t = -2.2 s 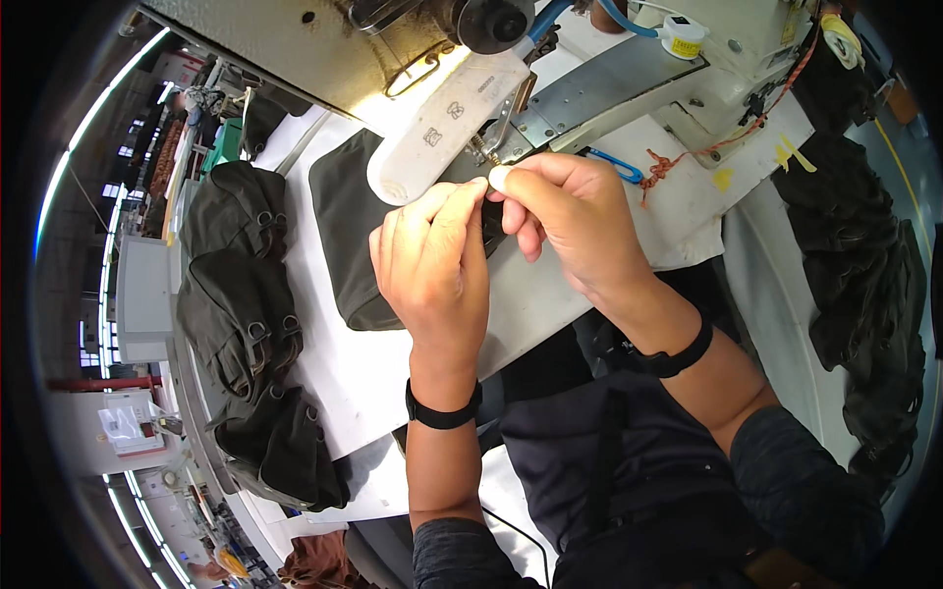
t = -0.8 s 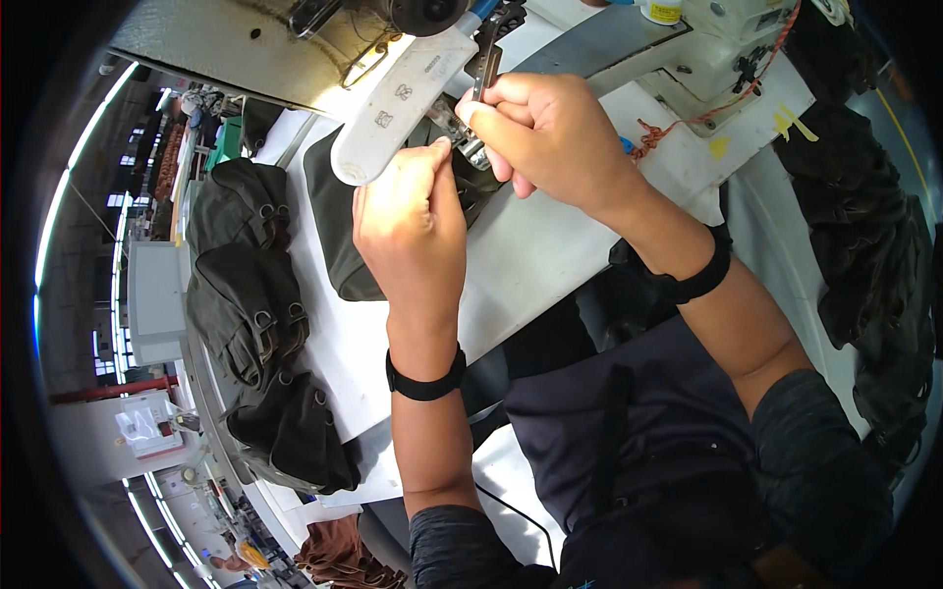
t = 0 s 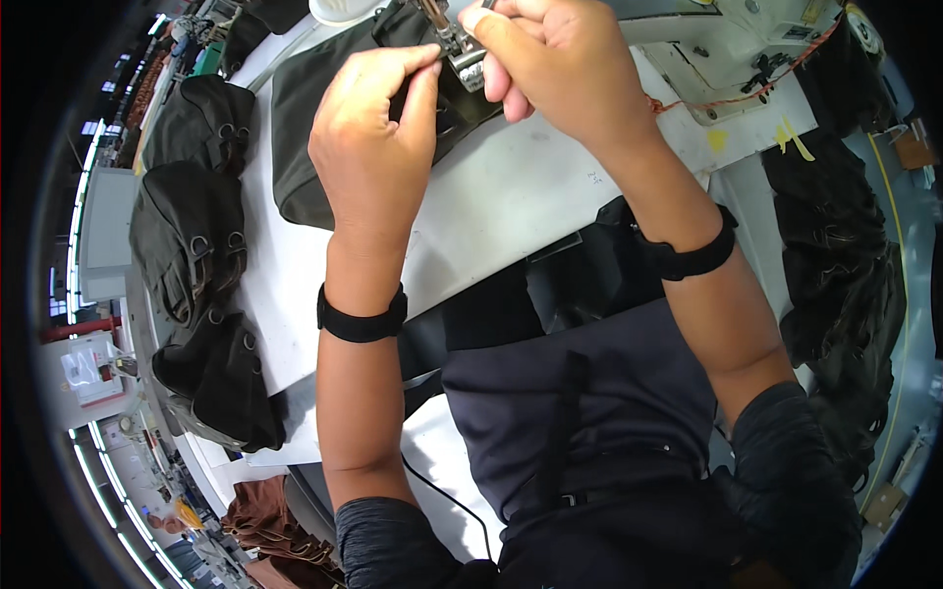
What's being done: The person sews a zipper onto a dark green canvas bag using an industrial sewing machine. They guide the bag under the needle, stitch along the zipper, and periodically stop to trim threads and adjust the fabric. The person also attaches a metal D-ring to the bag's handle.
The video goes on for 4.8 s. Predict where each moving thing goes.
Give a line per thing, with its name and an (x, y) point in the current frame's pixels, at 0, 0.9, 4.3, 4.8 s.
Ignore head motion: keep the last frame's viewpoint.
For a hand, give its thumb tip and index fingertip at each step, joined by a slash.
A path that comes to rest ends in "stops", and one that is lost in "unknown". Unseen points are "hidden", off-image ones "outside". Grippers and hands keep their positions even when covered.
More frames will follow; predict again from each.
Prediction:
dark green canvas bag: (306, 133) (403, 223) (478, 242) (472, 253)
left hand: (431, 68)/(431, 52) (406, 85)/(392, 75) (401, 98)/(407, 98) (394, 105)/(393, 110)
right hand: (474, 18)/(465, 41) (483, 112)/(476, 140) unknown

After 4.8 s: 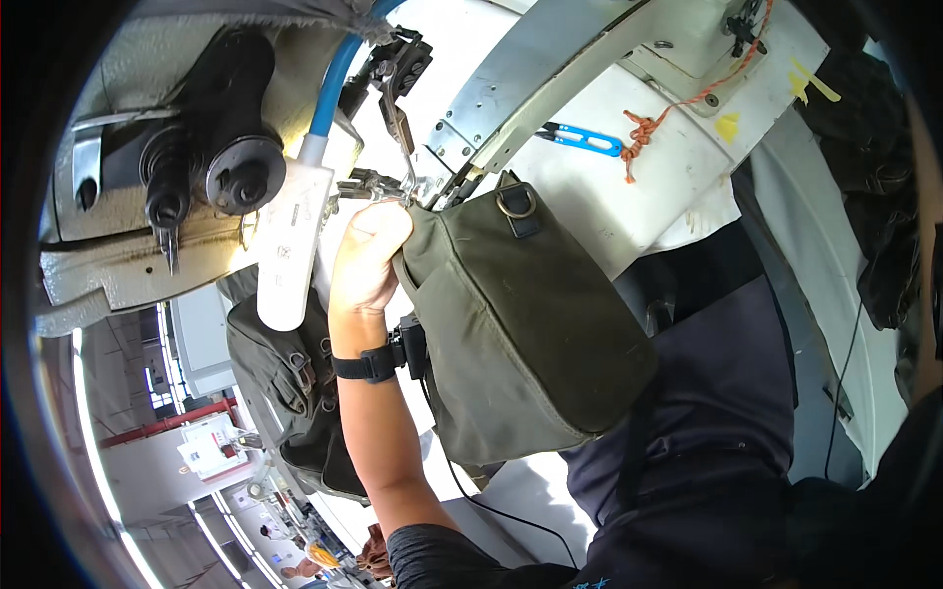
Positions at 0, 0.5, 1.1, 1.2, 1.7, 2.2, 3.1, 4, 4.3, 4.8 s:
dark green canvas bag: (516, 324) (514, 314) (510, 350) (511, 348) (512, 326) (499, 313) (501, 305) (508, 303) (511, 299) (506, 322)
left hand: (402, 217)/(405, 218) (406, 202)/(410, 212) (423, 225)/(424, 212) (426, 226)/(429, 210) (432, 207)/(447, 195) (422, 195)/(412, 207) (445, 206)/(418, 216) (427, 207)/(396, 217) (427, 204)/(392, 217) (400, 248)/(376, 236)

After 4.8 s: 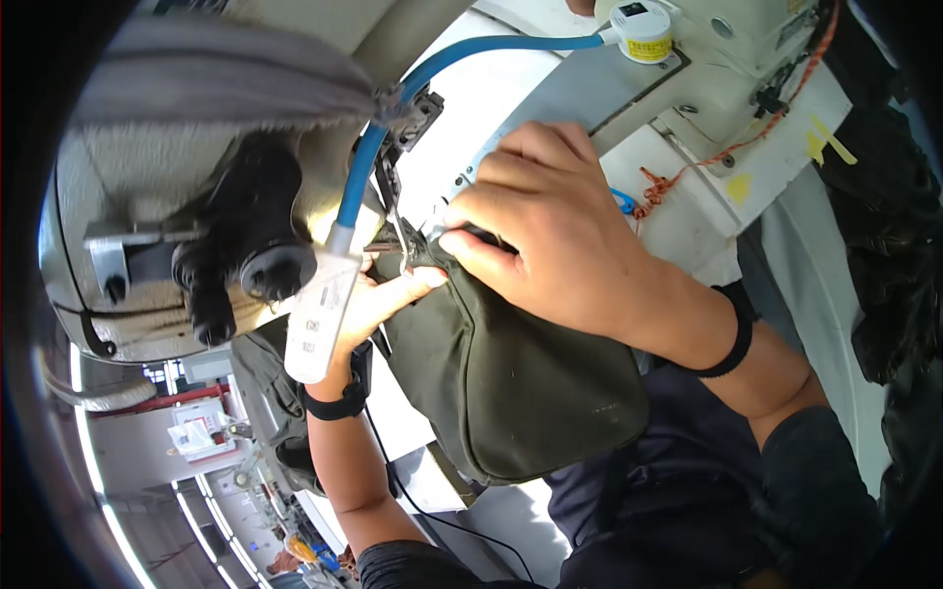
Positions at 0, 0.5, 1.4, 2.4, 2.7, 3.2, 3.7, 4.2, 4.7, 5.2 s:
dark green canvas bag: (504, 365) (501, 355) (491, 357) (441, 308) (371, 304) (365, 306) (356, 316) (355, 321) (352, 318) (367, 307)
left hand: (408, 281)/(386, 268) (435, 266)/(414, 245) (454, 266)/(421, 224) (464, 377)/(419, 286) (476, 327)/(427, 274) (453, 320)/(440, 259) (462, 321)/(427, 263) (493, 311)/(432, 264) (470, 273)/(420, 253) (449, 277)/(423, 268)
right hand: (457, 238)/(467, 226) (458, 226)/(470, 218) (465, 226)/(477, 221) (473, 287)/(473, 264) (459, 296)/(480, 303) (427, 226)/(501, 267) (454, 295)/(431, 279) (483, 278)/(444, 274) (504, 272)/(484, 254) (486, 281)/(486, 277)

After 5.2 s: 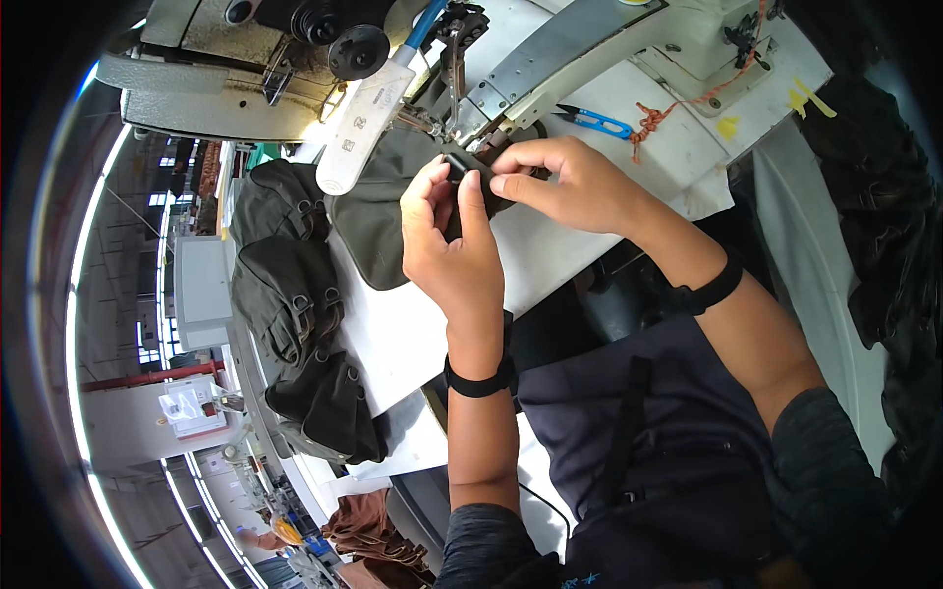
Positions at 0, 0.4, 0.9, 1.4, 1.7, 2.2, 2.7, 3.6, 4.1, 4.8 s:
dark green canvas bag: (386, 203) (379, 205) (378, 200) (383, 173) (385, 177) (389, 186) (383, 188) (373, 183) (369, 176) (370, 171)
left hand: (468, 178)/(444, 169) (453, 172)/(446, 170) (449, 156)/(444, 156) (449, 146)/(442, 139) (490, 220)/(477, 179) (473, 214)/(461, 175) (472, 206)/(456, 159) (448, 197)/(456, 159) (457, 191)/(458, 157) (457, 192)/(457, 154)
right hand: (501, 186)/(500, 188) (484, 183)/(488, 195) (478, 162)/(497, 178) (495, 156)/(493, 151) (494, 177)/(492, 176) (486, 176)/(501, 198) (483, 153)/(492, 178) (492, 110)/(475, 120) (479, 123)/(488, 106) (483, 115)/(493, 109)

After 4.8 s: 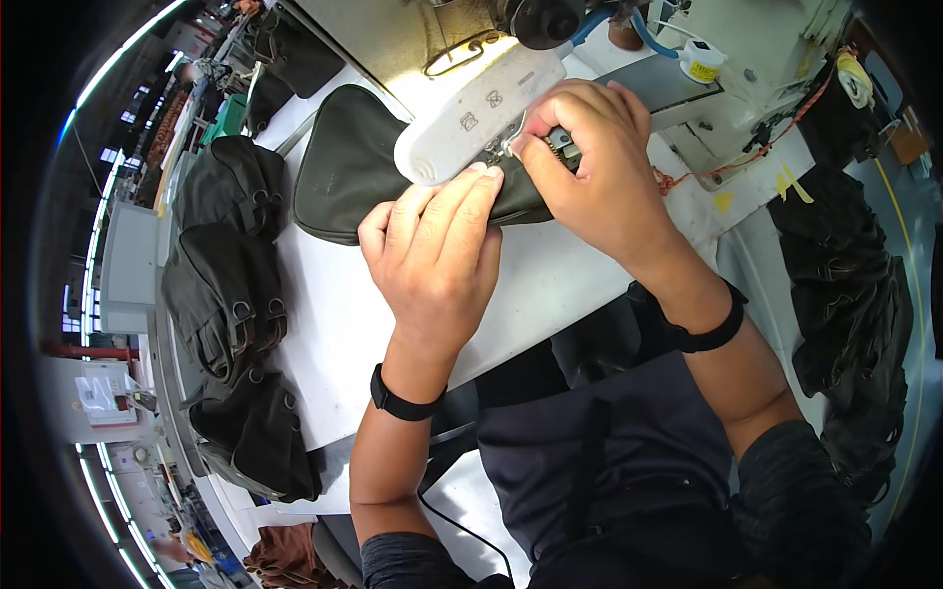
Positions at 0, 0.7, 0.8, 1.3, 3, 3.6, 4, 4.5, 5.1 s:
dark green canvas bag: (380, 169) (378, 170) (375, 167) (382, 170) (466, 142) (446, 153) (459, 133) (452, 142) (465, 147)
left hand: (470, 217)/(492, 176) (473, 216)/(495, 177) (471, 211)/(498, 172) (473, 209)/(500, 178) (481, 197)/(476, 167) (487, 203)/(474, 176) (476, 193)/(475, 168) (506, 201)/(471, 161) (469, 212)/(491, 185)
right hand: (527, 142)/(540, 139) (523, 140)/(536, 137) (524, 140)/(537, 136) (524, 142)/(537, 139) (531, 136)/(545, 134) (496, 129)/(511, 123) (532, 142)/(539, 131) (492, 190)/(491, 215) (506, 200)/(493, 204)

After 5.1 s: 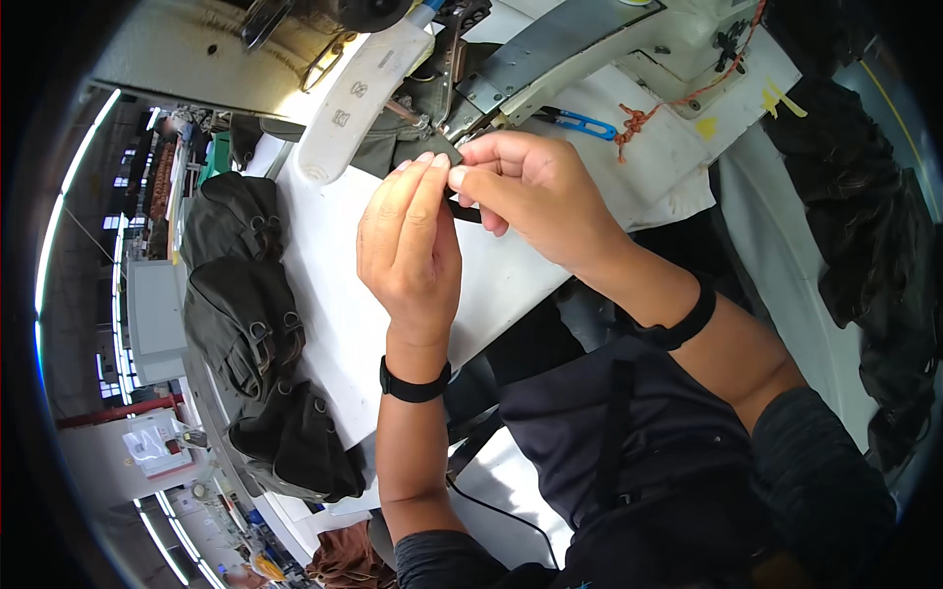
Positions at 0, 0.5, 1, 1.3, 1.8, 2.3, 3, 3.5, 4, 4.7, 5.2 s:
dark green canvas bag: (410, 133) (403, 132) (429, 142) (435, 139) (420, 143) (412, 134) (413, 143) (411, 130) (400, 127) stops
left hand: (433, 193)/(442, 162) (438, 192)/(435, 154) (453, 191)/(409, 140) (442, 179)/(411, 126) (404, 174)/(409, 134) (420, 193)/(437, 157) (439, 198)/(448, 171) (437, 182)/(429, 151) (439, 176)/(432, 157) (430, 160)/(421, 148) (429, 163)/(417, 148)
right hand: (460, 172)/(453, 179) (467, 178)/(451, 177) (479, 155)/(471, 155) (522, 72)/(499, 53) (503, 103)/(471, 85) (493, 173)/(469, 157) (472, 173)/(455, 192) (463, 167)/(449, 193) (454, 168)/(447, 188) (446, 166)/(451, 188) (456, 169)/(467, 188)

